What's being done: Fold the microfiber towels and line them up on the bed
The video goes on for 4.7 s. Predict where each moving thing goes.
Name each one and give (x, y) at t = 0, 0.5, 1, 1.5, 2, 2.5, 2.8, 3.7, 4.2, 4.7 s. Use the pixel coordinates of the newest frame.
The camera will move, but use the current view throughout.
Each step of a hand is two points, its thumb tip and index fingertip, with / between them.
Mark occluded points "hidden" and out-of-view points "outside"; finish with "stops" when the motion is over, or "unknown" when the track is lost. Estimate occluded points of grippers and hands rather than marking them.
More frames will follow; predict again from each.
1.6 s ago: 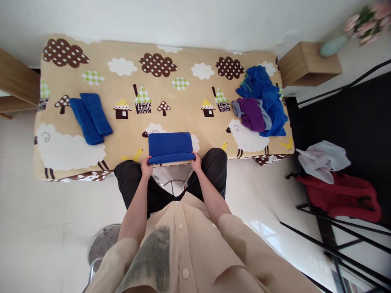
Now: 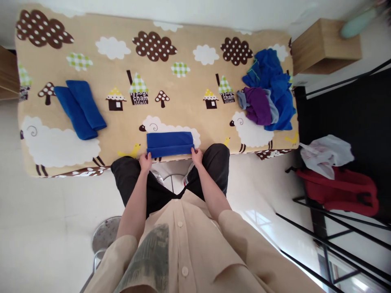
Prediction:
blue microfiber towel: (170, 144) (169, 144) (170, 143) (170, 141) (170, 144) (170, 145) (169, 145) (85, 127) (85, 129) (81, 118)
left hand: (149, 153)/(150, 157) (150, 154)/(151, 151) (155, 156)/(155, 146) (150, 148)/(149, 144) (148, 144)/(148, 147) (152, 151)/(152, 155) (157, 144)/(157, 146) (61, 131)/(60, 126) (64, 132)/(57, 126) (63, 134)/(11, 122)
right hand: (192, 148)/(193, 151) (193, 149)/(192, 147) (184, 154)/(186, 142) (192, 145)/(190, 140) (190, 141)/(191, 142) (191, 143)/(190, 135) (189, 146)/(184, 137) (93, 142)/(90, 135) (94, 144)/(91, 138) (108, 144)/(112, 119)

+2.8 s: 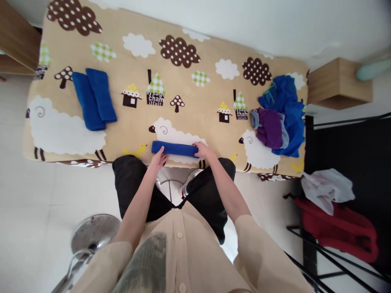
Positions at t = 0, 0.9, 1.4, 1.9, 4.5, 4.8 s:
blue microfiber towel: (175, 149) (96, 117) (95, 118) (94, 107) stops
purple microfiber towel: (269, 128) (269, 128) (269, 128) (269, 128) (320, 169) (220, 189)
left hand: (165, 147)/(164, 149) (73, 119)/(73, 113) (76, 119)/(69, 112) (74, 121)/(23, 99) (197, 213)/(192, 198) (220, 204)/(216, 182)
right hand: (196, 154)/(192, 145) (101, 134)/(99, 126) (101, 136)/(99, 129) (116, 138)/(125, 113) outside (308, 211)/(297, 209)

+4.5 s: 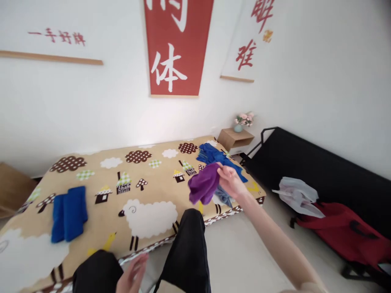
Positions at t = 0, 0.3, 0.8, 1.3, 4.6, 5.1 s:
purple microfiber towel: (204, 183) (156, 240) (137, 249) (98, 282) (69, 265) (120, 222)
left hand: (152, 262)/(150, 254) (166, 239)/(161, 222) (164, 264)/(163, 249) (165, 279)/(168, 263) unknown
right hand: (217, 170)/(228, 178) (194, 205)/(206, 211) (186, 232)/(191, 231) (170, 279)/(169, 274) (201, 187)/(200, 187) (217, 178)/(217, 179)

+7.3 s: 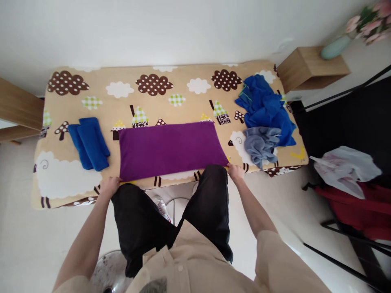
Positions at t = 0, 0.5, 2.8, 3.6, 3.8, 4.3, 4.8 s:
purple microfiber towel: (170, 150) (167, 149) (177, 146) (179, 145) (180, 147) (181, 146) (173, 147)
left hand: (119, 182)/(121, 182) (150, 167)/(150, 169) (189, 151)/(189, 144) (169, 155)/(167, 146) (195, 156)/(198, 148) (139, 137)/(136, 131) (172, 160)/(172, 152)
right hand: (229, 168)/(227, 165) (182, 149)/(182, 140) (183, 164)/(186, 159) (183, 167)/(185, 158) (185, 165)/(186, 161) (182, 168)/(185, 159) (182, 165)/(184, 157)

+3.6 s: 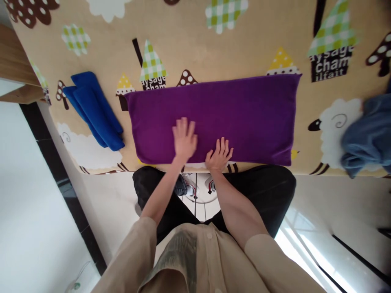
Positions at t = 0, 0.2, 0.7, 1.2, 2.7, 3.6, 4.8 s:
purple microfiber towel: (211, 122) (212, 124) (214, 123) (201, 124) (194, 122) (187, 122) (121, 275)
left hand: (194, 138)/(192, 124) (234, 144)/(242, 130) (150, 106)/(145, 95) (198, 144)/(198, 132) (197, 148)/(198, 137) (201, 161)/(204, 160) unknown
right hand: (212, 152)/(217, 140) (215, 150)/(217, 142) (211, 153)/(216, 141) (211, 150)/(216, 139) (243, 152)/(236, 145) (195, 85)/(197, 85) unknown

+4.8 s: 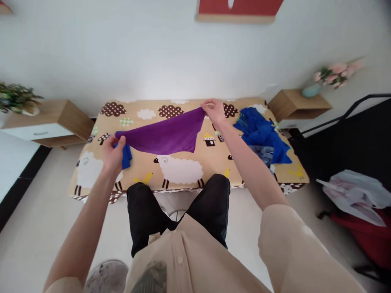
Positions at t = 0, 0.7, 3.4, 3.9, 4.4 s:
purple microfiber towel: (166, 134) (165, 135) (174, 164) stops
left hand: (126, 134)/(124, 137) (98, 95)/(92, 99) unknown
right hand: (198, 100)/(201, 104) (225, 106)/(233, 103) (194, 175)/(199, 173) (191, 149)/(195, 149) (193, 142)/(193, 143)

